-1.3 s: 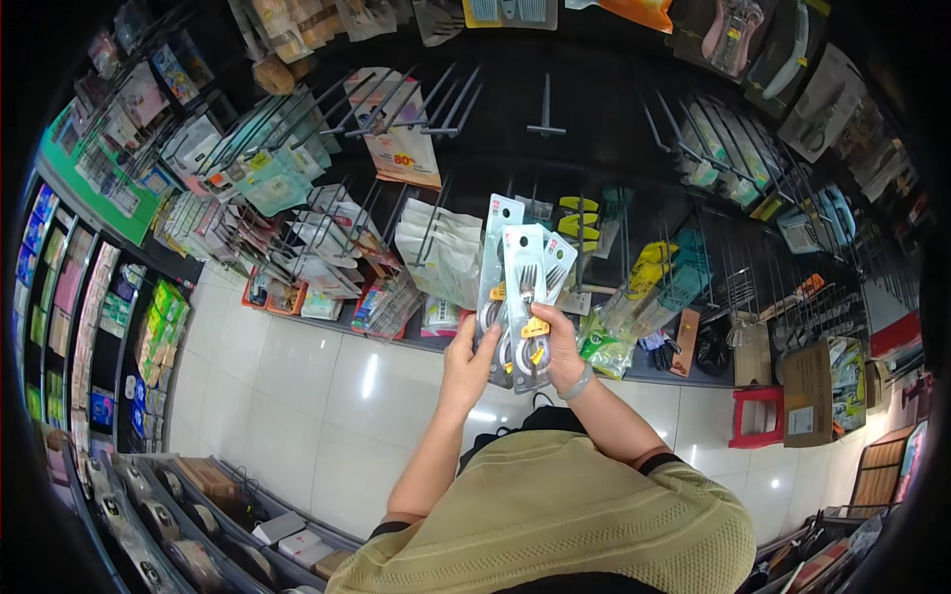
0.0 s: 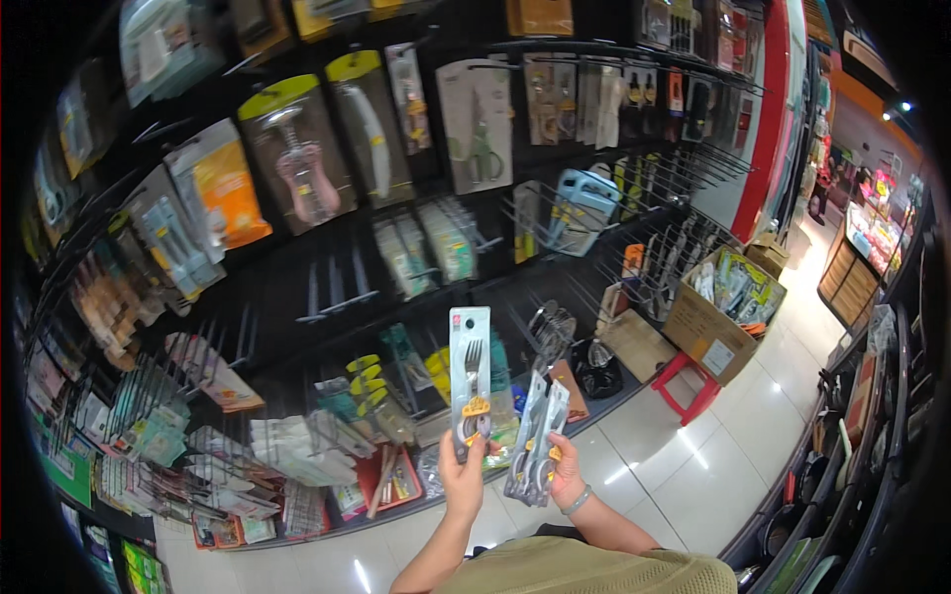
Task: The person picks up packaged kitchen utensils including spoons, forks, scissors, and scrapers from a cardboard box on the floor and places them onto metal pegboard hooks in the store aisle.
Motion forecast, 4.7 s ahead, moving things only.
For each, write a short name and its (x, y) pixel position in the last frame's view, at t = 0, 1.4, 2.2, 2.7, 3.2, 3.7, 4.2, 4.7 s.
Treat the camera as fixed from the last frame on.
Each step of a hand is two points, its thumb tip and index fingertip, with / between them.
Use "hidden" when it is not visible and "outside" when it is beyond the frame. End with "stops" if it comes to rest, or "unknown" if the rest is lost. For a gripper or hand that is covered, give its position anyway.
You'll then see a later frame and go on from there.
packaged fork on light blue card: (471, 383) (431, 98) (424, 95) (424, 95) (424, 95) (424, 95) hidden hidden
packaged fork on light blue card: (529, 434) (621, 390) (617, 330) (571, 239) (413, 111) (393, 112) (456, 86) (456, 86)
packaged fork on light blue card: (545, 443) (632, 397) (634, 340) (638, 321) (627, 332) (627, 326) (633, 299) (541, 225)
packaged fork on light blue card: (551, 445) (639, 399) (640, 343) (642, 321) (633, 332) (633, 328) (641, 296) (608, 297)
left hand: (479, 438)/(472, 428) (454, 127)/(424, 113) (598, 250)/(580, 244) (551, 230)/(548, 238) (395, 65)/(394, 74) (377, 77)/(368, 91) (575, 207)/(565, 212) (508, 197)/(513, 201)
right hand: (552, 436)/(537, 432) (645, 388)/(630, 379) (635, 345)/(616, 333) (640, 321)/(614, 298) (634, 330)/(615, 315) (636, 323)/(619, 304) (642, 300)/(629, 276) (611, 289)/(600, 271)

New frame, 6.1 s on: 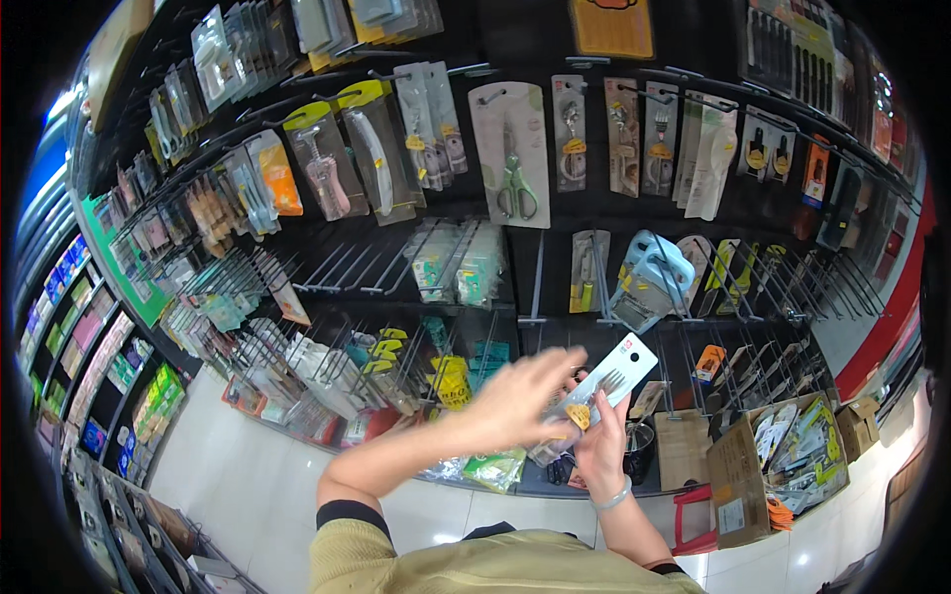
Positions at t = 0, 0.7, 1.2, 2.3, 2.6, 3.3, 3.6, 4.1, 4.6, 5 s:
packaged fork on light blue card: (597, 395) (387, 145) (411, 121) hidden hidden hidden hidden hidden hidden hidden
left hand: (570, 412)/(577, 347) (418, 209)/(374, 154) (432, 173)/(397, 125) (568, 462)/(568, 464) (620, 472)/(615, 474) (698, 484)/(710, 475) (699, 476)/(707, 467) (681, 485)/(685, 477) (679, 492)/(684, 482) (685, 484)/(689, 476)
right hand: (603, 395)/(614, 370) (545, 423)/(554, 377) (568, 425)/(577, 384) (640, 500)/(634, 492) (702, 515)/(698, 509) (787, 477)/(788, 476) (745, 494)/(754, 479) (756, 462)/(764, 433) (749, 475)/(749, 472) (790, 459)/(793, 458)

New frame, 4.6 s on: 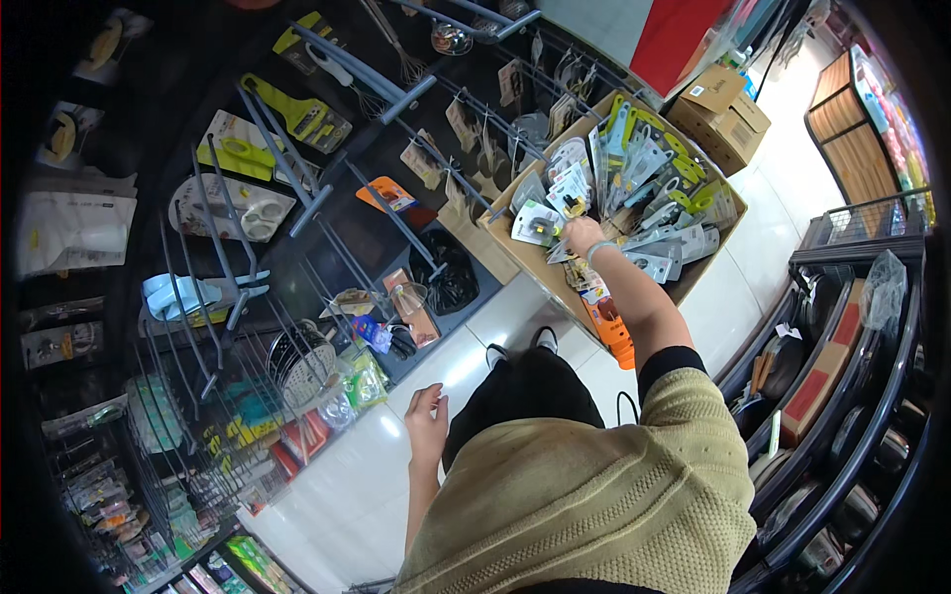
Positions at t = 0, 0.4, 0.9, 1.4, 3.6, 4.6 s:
black rice paddle on white card: hidden (593, 228) (570, 317) (457, 364) (70, 149) hidden
black rice paddle on white card: hidden (603, 225) (598, 289) (541, 287) (489, 281) (50, 187)
black rice paddle on white card: hidden (609, 227) (616, 307) (554, 336) (538, 297) (389, 219)
left hand: (442, 399)/(439, 386) (442, 387)/(440, 375) (501, 356)/(483, 298) (485, 389)/(483, 334) (123, 184)/(138, 183) (155, 321)/(162, 333)
right hand: (570, 244)/(568, 237) (612, 212)/(616, 206) (643, 235)/(641, 231) (512, 341)/(524, 283) (509, 311)/(468, 287) (445, 213)/(358, 223)

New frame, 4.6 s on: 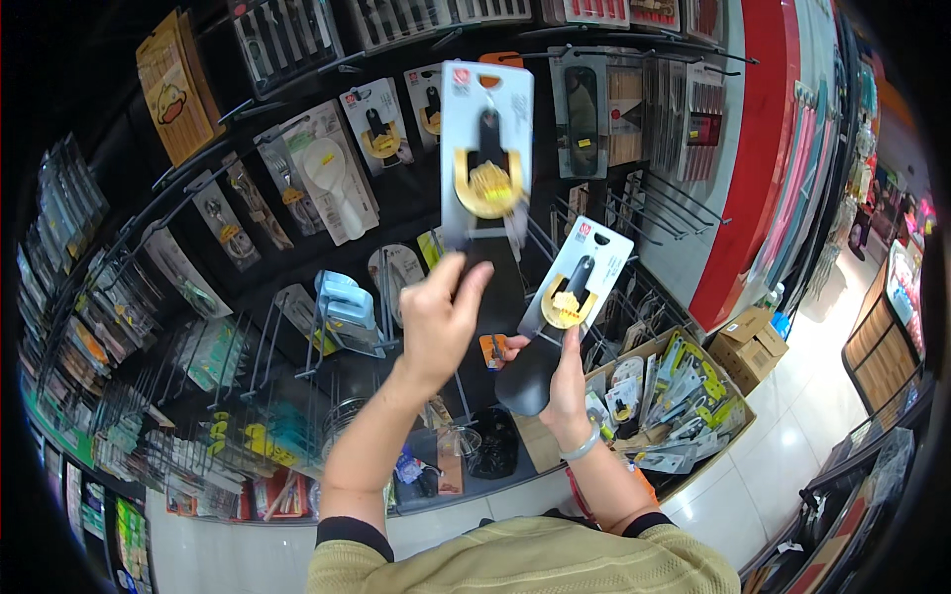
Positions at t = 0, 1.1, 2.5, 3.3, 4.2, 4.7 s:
black rice paddle on white card: (487, 193) (440, 132) hidden hidden hidden hidden
black rice paddle on white card: (562, 312) (602, 339) (458, 165) (441, 135) stops
left hand: (485, 272)/(469, 280) (445, 185)/(435, 195) (471, 230)/(476, 239) (421, 198)/(428, 204) (485, 518)/(482, 510) (472, 538)/(469, 531)
right hand: (575, 327)/(531, 320) (613, 355)/(556, 362) (568, 345)/(540, 319) (660, 380)/(647, 384) (635, 429)/(642, 420) (620, 401)/(617, 382)

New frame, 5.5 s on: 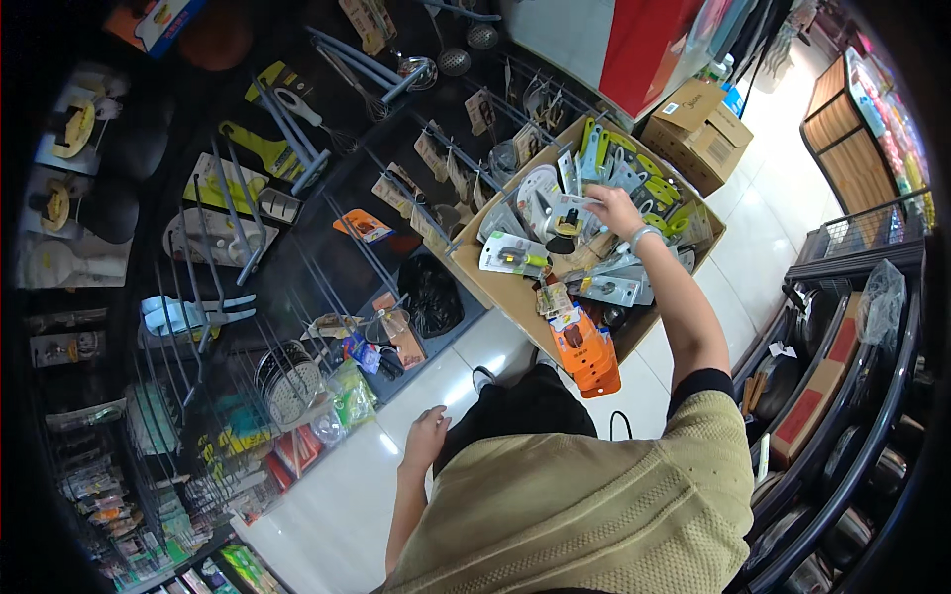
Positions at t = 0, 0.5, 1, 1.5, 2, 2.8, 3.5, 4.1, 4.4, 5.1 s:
black rice paddle on white card: (563, 229) (524, 307) (366, 303) (210, 360) hidden (52, 240) (45, 243) stops
black rice paddle on white card: (572, 229) (552, 332) (375, 329) (224, 378) (242, 419) (263, 393) (179, 380) hidden (52, 182) hidden
black rice paddle on white card: (580, 230) (581, 295) (487, 214) (403, 191) (389, 225) (419, 208) (391, 129) (365, 213) (393, 210) (359, 195)
left hand: (448, 421)/(445, 410) (508, 377)/(491, 323) (418, 382)/(404, 343) (292, 401)/(282, 389) (102, 400)/(107, 376) (130, 243)/(137, 236) (303, 400)/(291, 395) (118, 284)/(147, 310) (128, 184)/(145, 217) (320, 402)/(309, 365)
right hand: (589, 207)/(586, 197) (568, 229)/(568, 223) (544, 289)/(432, 213) (348, 331)/(301, 344) (356, 335)/(316, 359) (388, 320)/(342, 338) (309, 308)/(279, 304) (352, 307)/(315, 321) (390, 303)/(346, 318) (344, 318)/(297, 335)

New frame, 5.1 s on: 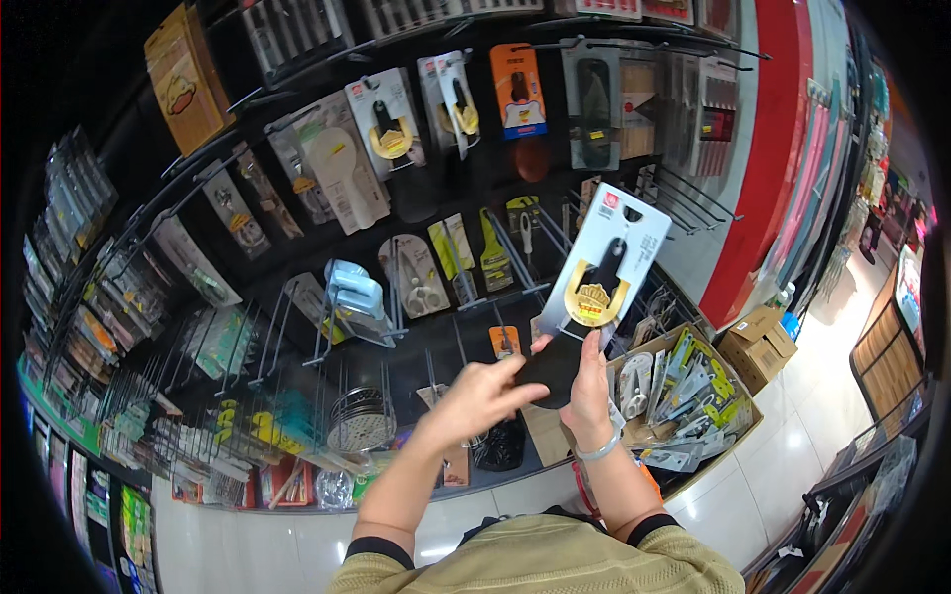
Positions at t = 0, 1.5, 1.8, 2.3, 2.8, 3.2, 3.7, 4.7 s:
black rice paddle on white card: (591, 297) (387, 142) (387, 142) hidden hidden hidden hidden hidden
left hand: (536, 380)/(528, 363) (388, 231)/(399, 232) (418, 306)/(439, 295) (521, 467)/(524, 478) (512, 489)/(515, 496) (512, 497)/(513, 501) (526, 482)/(527, 485) (527, 487)/(528, 489)
right hand: (597, 332)/(549, 336) (689, 370)/(672, 367) (721, 412)/(712, 426) (685, 446)/(690, 447) (694, 433)/(692, 431) (691, 439)/(689, 443) (675, 465)/(682, 466) (661, 460)/(673, 456)

